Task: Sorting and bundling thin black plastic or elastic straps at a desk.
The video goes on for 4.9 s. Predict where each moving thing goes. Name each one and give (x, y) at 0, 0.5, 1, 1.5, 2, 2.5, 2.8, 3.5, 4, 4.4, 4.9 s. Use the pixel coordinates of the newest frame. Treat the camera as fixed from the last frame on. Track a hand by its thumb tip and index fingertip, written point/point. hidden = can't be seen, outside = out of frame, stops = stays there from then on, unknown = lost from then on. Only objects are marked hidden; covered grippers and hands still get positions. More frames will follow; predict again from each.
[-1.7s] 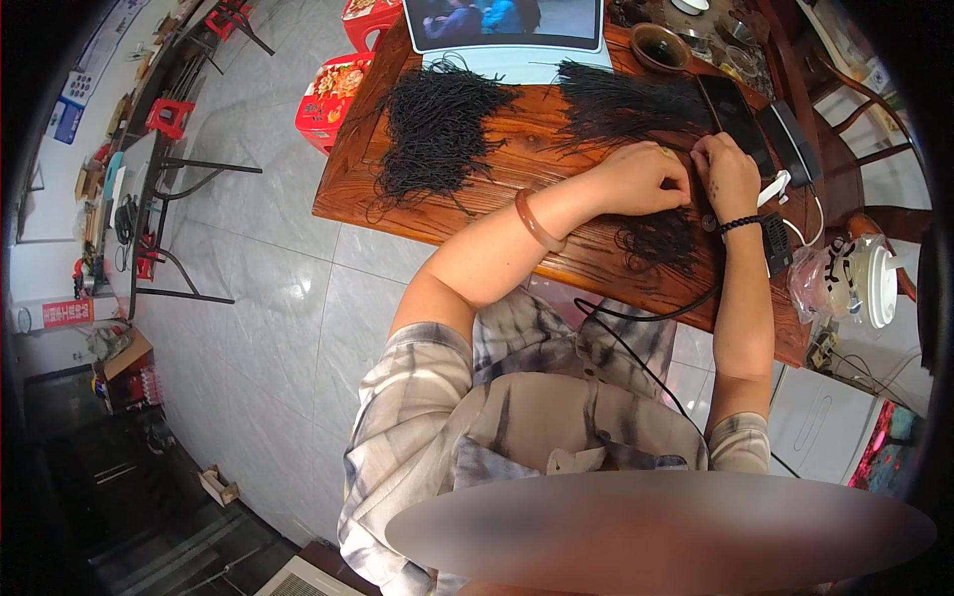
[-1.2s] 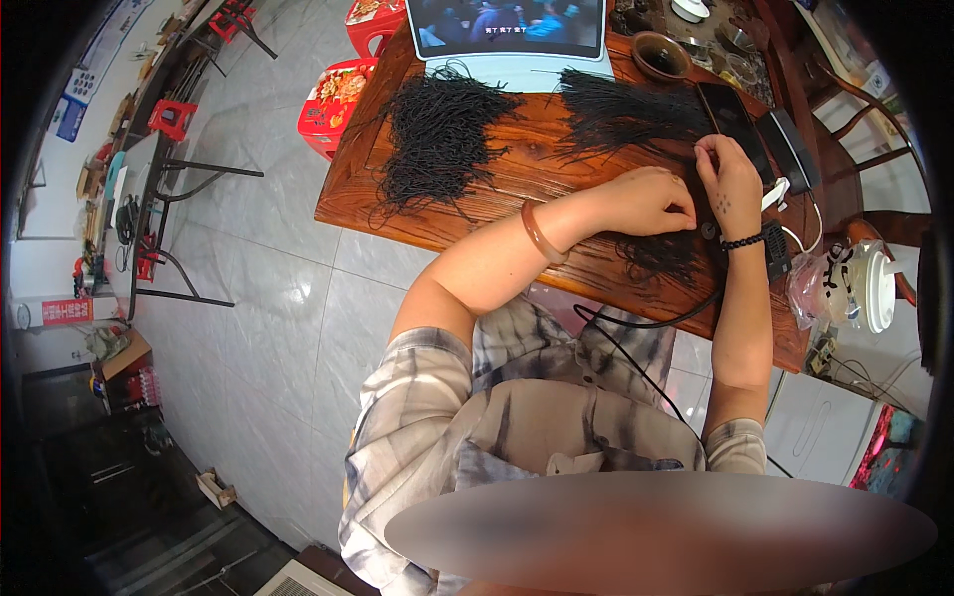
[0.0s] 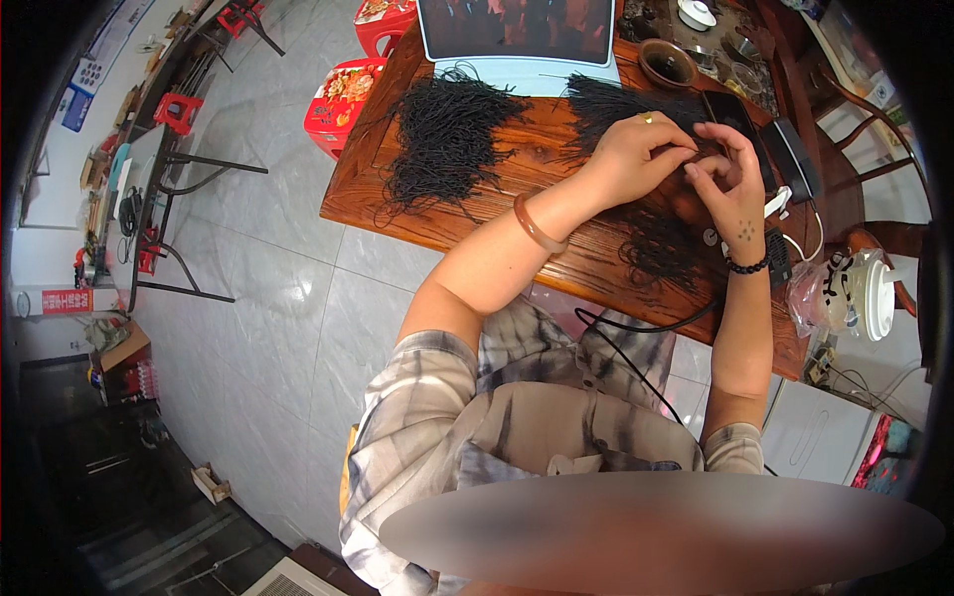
thin black cord: (693, 155) (669, 151) (684, 124) (710, 113) (691, 158) (689, 158) (697, 158) (693, 156) (684, 160) stops
left hand: (685, 154)/(689, 144) (671, 121)/(680, 118) (637, 84)/(650, 82) (631, 76)/(639, 75) (683, 158)/(683, 148) (685, 160)/(684, 151) (691, 160)/(694, 148) (684, 156)/(687, 157) (675, 159)/(675, 151) (675, 152)/(673, 145) (670, 163)/(673, 156)
right hand: (693, 164)/(705, 127) (664, 174)/(664, 133) (719, 145)/(713, 134) (782, 148)/(774, 136) (700, 162)/(699, 150) (697, 161)/(696, 149) (704, 164)/(702, 151) (703, 159)/(697, 147) (695, 164)/(696, 153) (702, 165)/(699, 160) (689, 163)/(689, 155)

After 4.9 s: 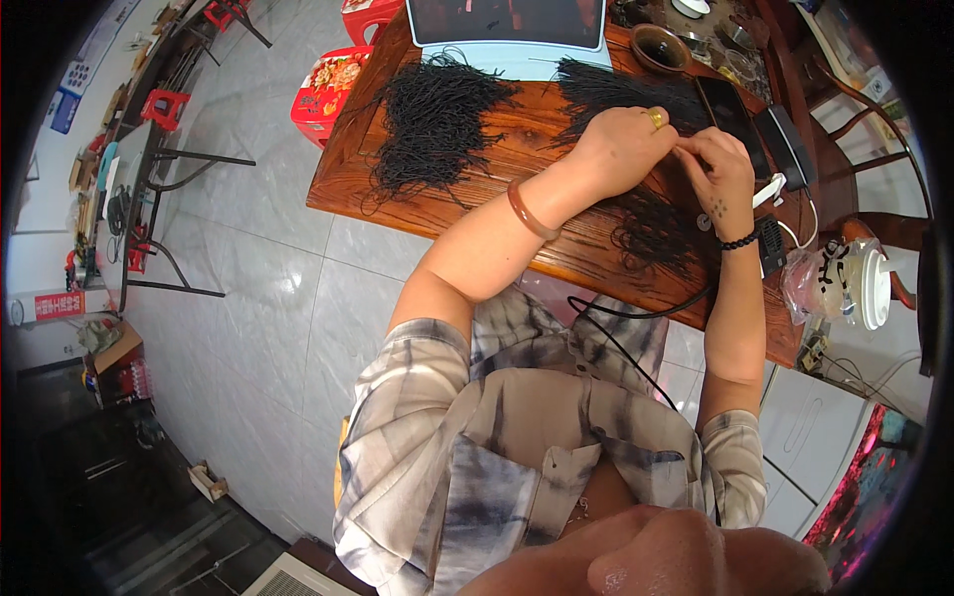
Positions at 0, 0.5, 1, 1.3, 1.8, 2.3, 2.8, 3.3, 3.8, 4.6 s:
thin black cord: (675, 146) (678, 154) (680, 138) (684, 136) (677, 133) (694, 151) (695, 152) (681, 142) stops
left hand: (664, 148)/(666, 141) (676, 154)/(678, 145) (672, 137)/(672, 129) (673, 138)/(674, 130) (671, 129)/(672, 131) (687, 149)/(680, 152) (679, 148)/(680, 151) (675, 139)/(676, 138) (669, 143)/(667, 141) (679, 140)/(676, 142)
right hand: (683, 148)/(683, 140) (682, 155)/(689, 150) (692, 135)/(680, 137) (696, 133)/(683, 139) (688, 134)/(676, 116) (702, 152)/(695, 146) (707, 154)/(704, 146) (690, 149)/(691, 133) stops

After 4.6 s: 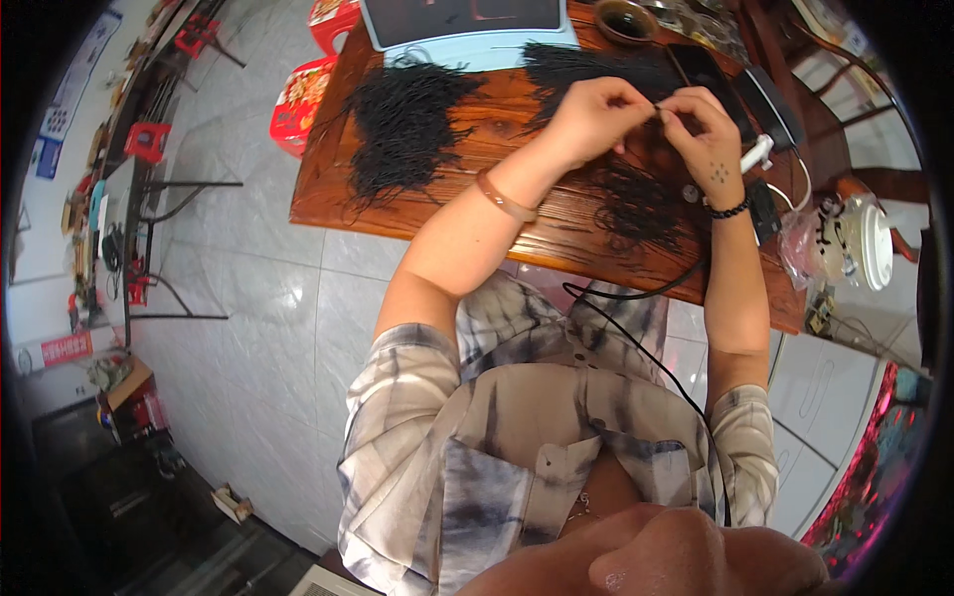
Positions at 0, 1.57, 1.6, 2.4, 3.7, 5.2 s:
thin black cord: hidden (652, 113) (651, 113) (633, 96) (653, 111) (660, 111)
left hand: (652, 111)/(649, 113) (654, 127)/(657, 102) (654, 128)/(657, 103) (616, 63)/(629, 57) (648, 115)/(649, 106) (658, 122)/(650, 95)
right hand: (669, 114)/(666, 105) (665, 112)/(665, 107) (664, 112)/(664, 106) (649, 111)/(639, 101) (661, 114)/(658, 98) (666, 115)/(663, 103)

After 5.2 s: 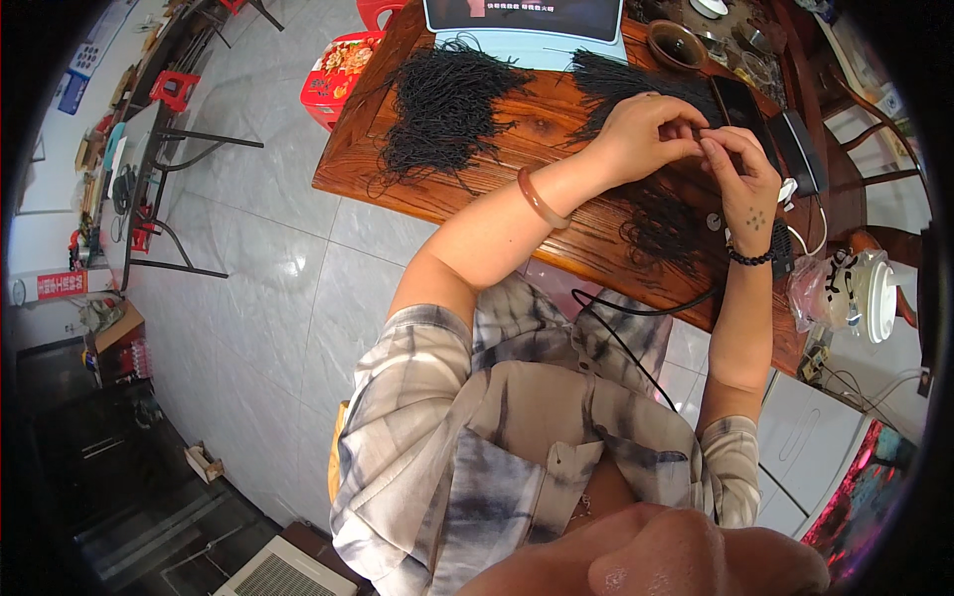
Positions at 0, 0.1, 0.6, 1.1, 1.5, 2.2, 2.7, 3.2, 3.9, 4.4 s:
left hand: (697, 150)/(693, 122) (699, 147)/(701, 125) (701, 146)/(705, 142) (680, 117)/(684, 117) (683, 123)/(689, 120) (684, 147)/(683, 137) (695, 143)/(692, 135) (676, 151)/(682, 147) (690, 145)/(689, 136) (690, 133)/(691, 123)
right hand: (706, 144)/(706, 132) (713, 144)/(712, 131) (715, 142)/(711, 128) (698, 136)/(702, 112) (701, 138)/(705, 114) (701, 148)/(702, 137) (724, 145)/(708, 136) (697, 156)/(703, 153) (699, 147)/(697, 137) (720, 133)/(708, 131)

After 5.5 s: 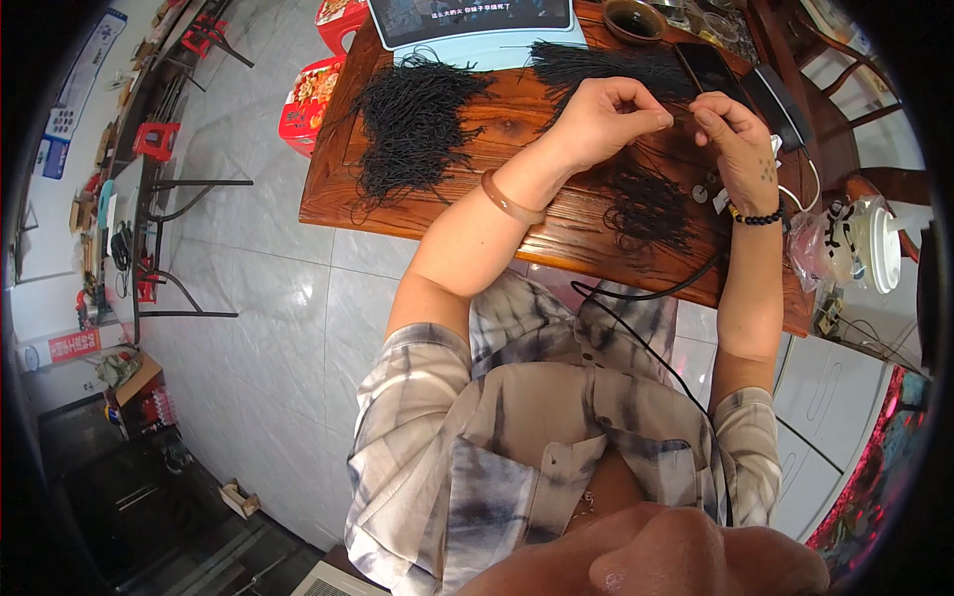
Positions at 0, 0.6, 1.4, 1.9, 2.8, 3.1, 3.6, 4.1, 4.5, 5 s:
thin black cord: (681, 115) (672, 116) (665, 113) (673, 122) (680, 161) hidden hidden hidden hidden hidden
thin black cord: hidden hidden hidden hidden hidden (683, 115) (665, 108) (668, 112) (671, 112) (657, 109)
left hand: (669, 120)/(662, 121) (668, 112)/(673, 115) (658, 116)/(653, 111) (666, 125)/(657, 123) (675, 164)/(675, 151) (672, 136)/(676, 116) (655, 110)/(656, 96) (660, 116)/(662, 107) (665, 104)/(667, 98) (642, 84)/(649, 82)
right hand: (700, 112)/(692, 108) (680, 121)/(679, 110) (676, 117)/(674, 106) (680, 112)/(682, 108) (694, 116)/(698, 114) (691, 113)/(697, 109) (674, 115)/(677, 104) (674, 117)/(680, 107) (658, 129)/(659, 83) (658, 117)/(644, 99)

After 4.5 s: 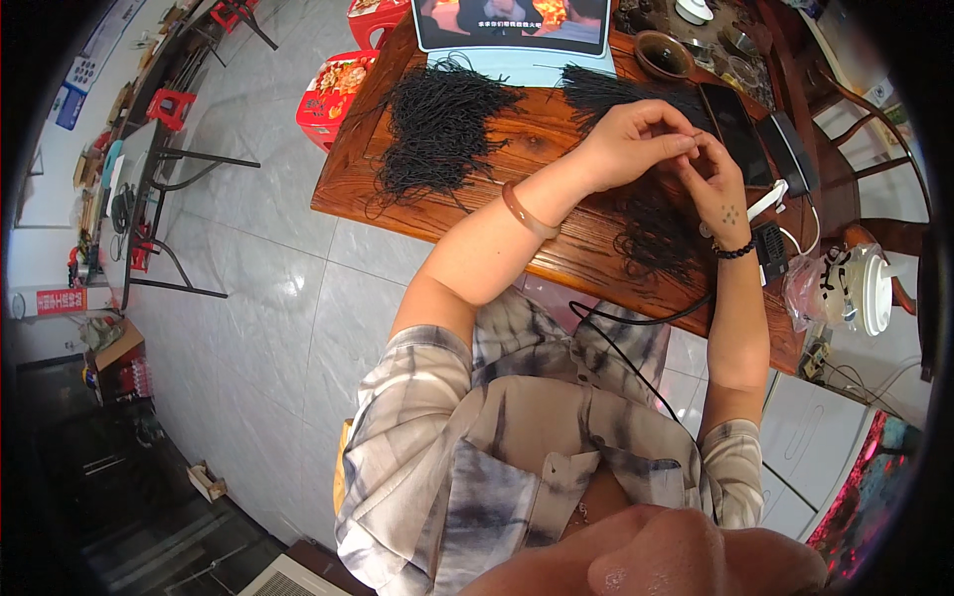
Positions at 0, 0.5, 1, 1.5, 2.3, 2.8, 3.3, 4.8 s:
thin black cord: (690, 149) (677, 145) (673, 95) (687, 143) (683, 150) (690, 154) (695, 151) (683, 142)
left hand: (686, 141)/(689, 135) (668, 119)/(675, 118) (597, 50)/(604, 50) (672, 142)/(673, 132) (678, 158)/(677, 147) (687, 162)/(690, 149) (688, 149)/(692, 152) (675, 157)/(677, 150)
right hand: (675, 164)/(682, 120) (676, 152)/(665, 134) (735, 134)/(729, 128) (699, 150)/(698, 138) (690, 153)/(692, 141) (697, 156)/(697, 145) (700, 155)/(697, 144) (695, 145)/(693, 139)

